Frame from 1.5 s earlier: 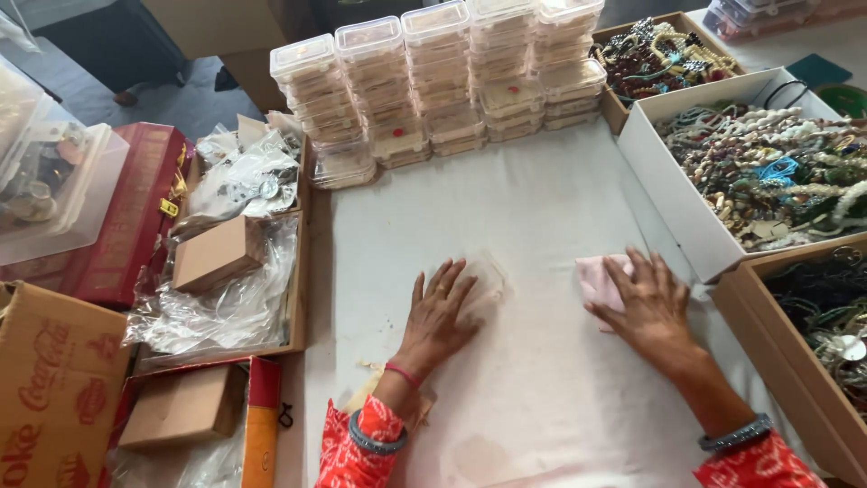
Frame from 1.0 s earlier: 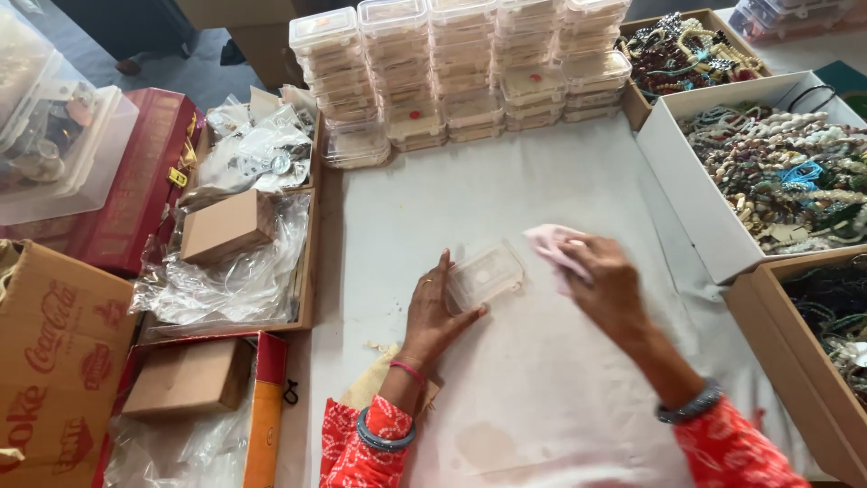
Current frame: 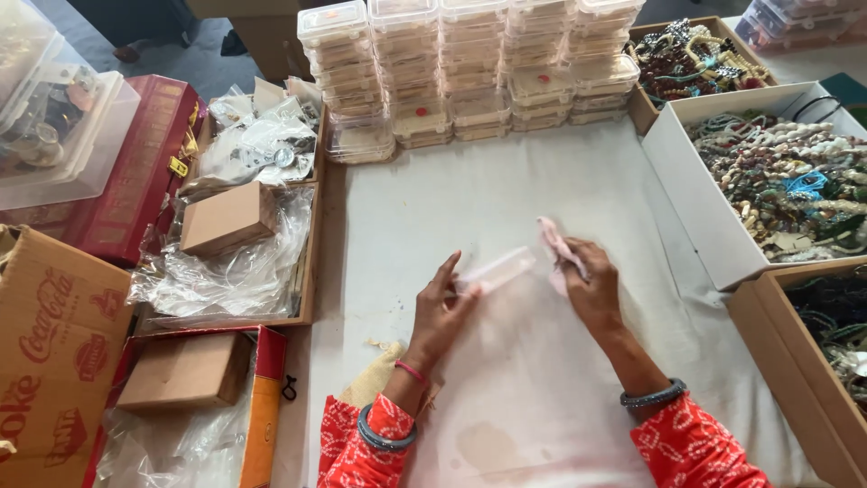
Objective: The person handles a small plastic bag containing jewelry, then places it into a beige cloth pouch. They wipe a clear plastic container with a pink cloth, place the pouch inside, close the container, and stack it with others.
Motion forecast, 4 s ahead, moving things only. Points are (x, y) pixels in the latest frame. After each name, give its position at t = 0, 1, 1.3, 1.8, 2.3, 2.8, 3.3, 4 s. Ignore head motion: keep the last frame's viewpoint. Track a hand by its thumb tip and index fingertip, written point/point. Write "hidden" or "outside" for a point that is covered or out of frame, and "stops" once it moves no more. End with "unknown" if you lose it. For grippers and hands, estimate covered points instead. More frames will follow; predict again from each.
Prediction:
small clear hinged plastic container: (496, 275) (503, 281) (494, 285) (489, 284) (498, 268) (498, 281) (485, 275) (495, 299)
pink cloth: (557, 253) (486, 274) (505, 259) (489, 265) (620, 246) stops
left hand: (478, 288)/(462, 257) (486, 320)/(449, 247) (486, 322)/(449, 247) (490, 316)/(449, 245) (476, 302)/(488, 267) (485, 297)/(463, 246) (468, 286)/(446, 243) (460, 277)/(473, 257)
right hand: (559, 261)/(553, 242) (484, 299)/(472, 284) (509, 285)/(501, 262) (511, 288)/(496, 266) (525, 261)/(528, 244) (507, 290)/(510, 251) (541, 264)/(519, 252) (540, 263)/(527, 267)

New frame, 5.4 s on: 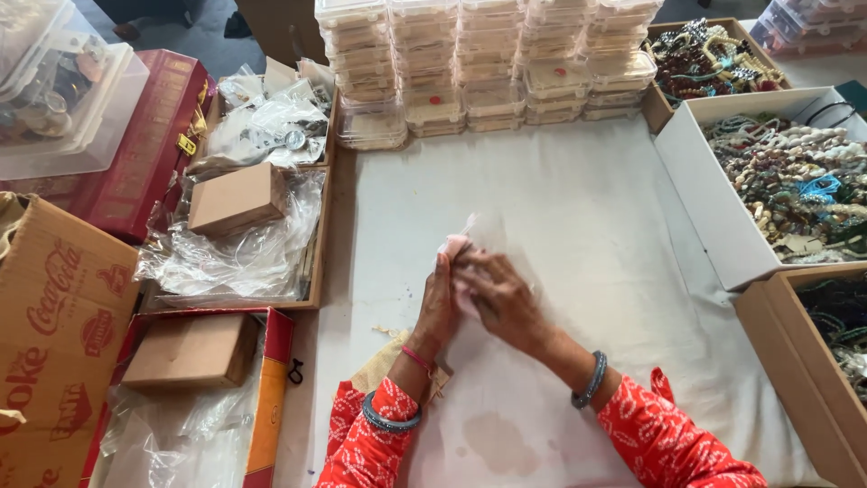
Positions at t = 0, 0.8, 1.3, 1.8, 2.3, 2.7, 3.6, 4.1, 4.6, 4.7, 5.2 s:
small clear hinged plastic container: (477, 251) (485, 276) (475, 257) (485, 269) (486, 264) (502, 239) (500, 246) (513, 254) (484, 244) stops
pink cloth: (461, 267) (494, 235) (475, 293) (517, 271) (524, 265) (522, 294) (516, 311) (532, 259) (505, 282) (507, 318) (506, 323)
left hand: (436, 255)/(468, 237) (451, 263)/(474, 253) (443, 261)/(460, 237) (482, 269)/(457, 234) (472, 265)/(469, 241) (491, 248)/(496, 227) (491, 257)/(498, 235) (505, 263)/(515, 243) (470, 251)/(489, 236) (460, 248)/(476, 231) (470, 247)/(482, 231)
right hand: (470, 283)/(457, 262) (504, 266)/(488, 242) (482, 295)/(471, 279) (528, 284)/(512, 263) (535, 281)/(520, 260) (521, 285)/(511, 254) (514, 292)/(505, 265) (519, 289)/(507, 274) (507, 303)/(487, 291) (504, 304)/(485, 292) (502, 315)/(478, 285)

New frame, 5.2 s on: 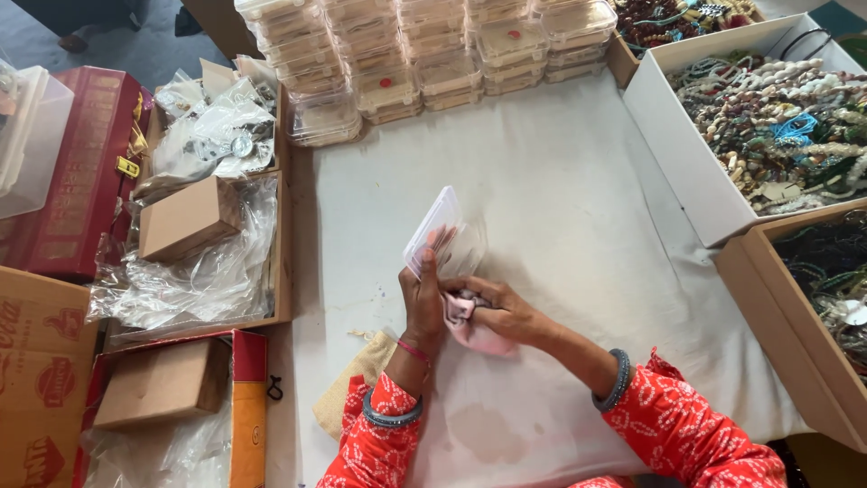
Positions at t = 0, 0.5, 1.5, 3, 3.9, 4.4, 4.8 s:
small clear hinged plastic container: (446, 240) (458, 245) (459, 243) (423, 251) (470, 263) (443, 258) (467, 250)
pink cloth: (474, 323) (485, 241) (473, 309) (475, 259) (512, 277) (501, 265) (509, 247)
left hand: (426, 248)/(441, 227) (447, 252)/(459, 232) (448, 253)/(462, 233) (382, 250)/(410, 224) (435, 241)/(451, 220) (404, 244)/(426, 233) (457, 256)/(466, 244)
right hand: (472, 312)/(445, 284) (494, 267)/(470, 246) (480, 302)/(459, 287) (473, 281)/(474, 266) (518, 238)/(482, 242) (501, 262)/(495, 243) (502, 249)/(512, 224)

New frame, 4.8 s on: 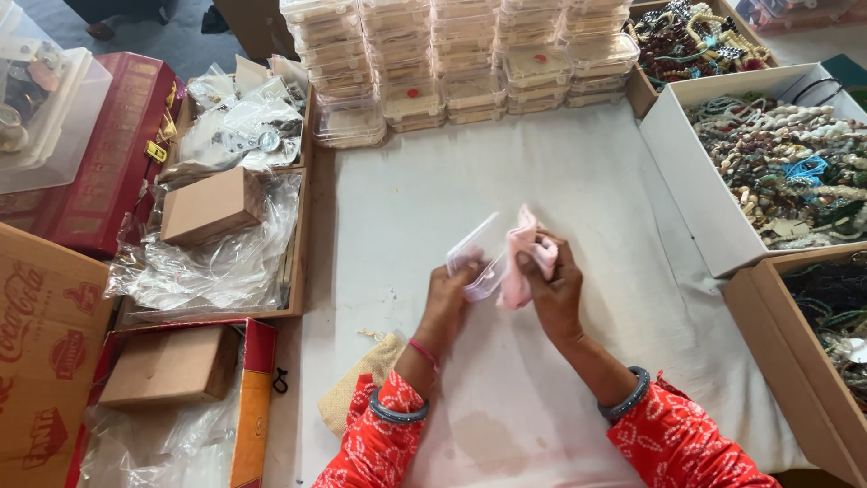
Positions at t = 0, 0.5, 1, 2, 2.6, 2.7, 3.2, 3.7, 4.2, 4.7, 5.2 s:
small clear hinged plastic container: (480, 258) (481, 246) (468, 255) (464, 247) (472, 243) (473, 243) (466, 255) (480, 242) (490, 246) (501, 254) (500, 258)
pink cloth: (524, 258) (468, 284) (503, 250) (480, 259) (491, 265) (485, 271) (520, 267) (477, 289) (496, 325) (506, 318) (562, 282)
left hand: (469, 263)/(479, 253) (459, 266)/(475, 264) (466, 263)/(481, 255) (444, 251)/(478, 234) (447, 259)/(475, 241) (451, 260)/(472, 235) (435, 256)/(450, 229) (456, 255)/(451, 221) (477, 264)/(469, 224) (480, 268)/(492, 234) (470, 280)/(480, 239)
right hand: (518, 259)/(529, 235) (472, 314)/(458, 299) (500, 284)/(489, 261) (480, 285)/(477, 249) (499, 278)/(493, 246) (493, 286)/(486, 256) (527, 264)/(515, 253) (483, 300)/(467, 274) (490, 295)/(481, 280) (500, 283)/(497, 267) (573, 260)/(567, 253)

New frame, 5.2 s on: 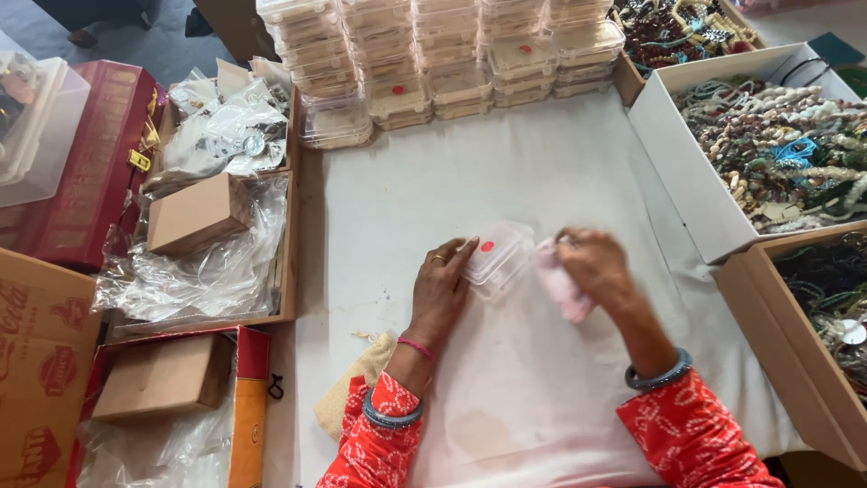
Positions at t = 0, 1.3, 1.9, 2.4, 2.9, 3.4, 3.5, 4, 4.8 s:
small clear hinged plastic container: (497, 258) (501, 262) (501, 262) (505, 265) (510, 234) stops
pink cloth: (561, 278) (479, 274) (623, 222) (648, 242) stops
beige drawstring pouch: (352, 382) (352, 382) (352, 382) (352, 382) (352, 382) (389, 397) (389, 395) (468, 278) (480, 289)
left hand: (467, 280)/(476, 238) (478, 280)/(453, 237) (469, 276)/(463, 244) (478, 271)/(456, 241) (448, 255)/(439, 233) (385, 379)/(365, 340) (384, 370)/(371, 352) (446, 268)/(447, 258) (454, 285)/(465, 263)
right hand: (571, 255)/(565, 248) (478, 290)/(479, 273) (590, 249)/(597, 212) (528, 230)/(529, 234) (544, 219)/(550, 201) (564, 214)/(568, 198) (568, 213)/(571, 198) (499, 286)/(504, 246) (499, 281)/(499, 272)

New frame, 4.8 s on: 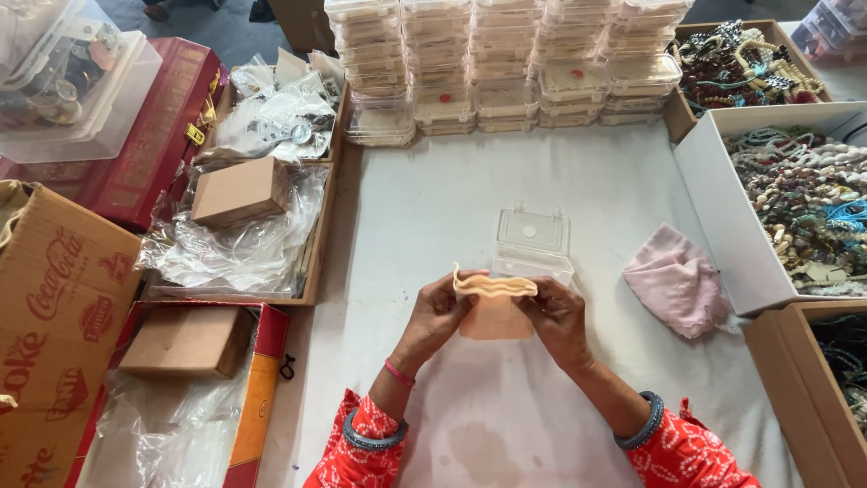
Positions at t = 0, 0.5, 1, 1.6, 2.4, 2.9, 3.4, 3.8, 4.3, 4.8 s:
beige drawstring pouch: (496, 305) (496, 305) (491, 301) (580, 230) (529, 272) (523, 283) (523, 278) (521, 274) (520, 275) (528, 278)
left hand: (471, 297)/(484, 277) (475, 288)/(469, 278) (478, 295)/(482, 283) (516, 285)/(499, 241) (505, 294)/(490, 246) (509, 300)/(503, 260) (510, 294)/(510, 268) (523, 303)/(518, 287) (471, 279)/(476, 271) (514, 274)/(510, 265)
right hand: (517, 299)/(518, 290) (531, 301)/(522, 301) (539, 287)/(530, 259) (602, 236)/(601, 233) (550, 269)/(554, 257) (536, 278)/(540, 268) (542, 286)/(547, 267) (547, 291)/(544, 273) (543, 290)/(535, 277) (543, 290)/(535, 279)

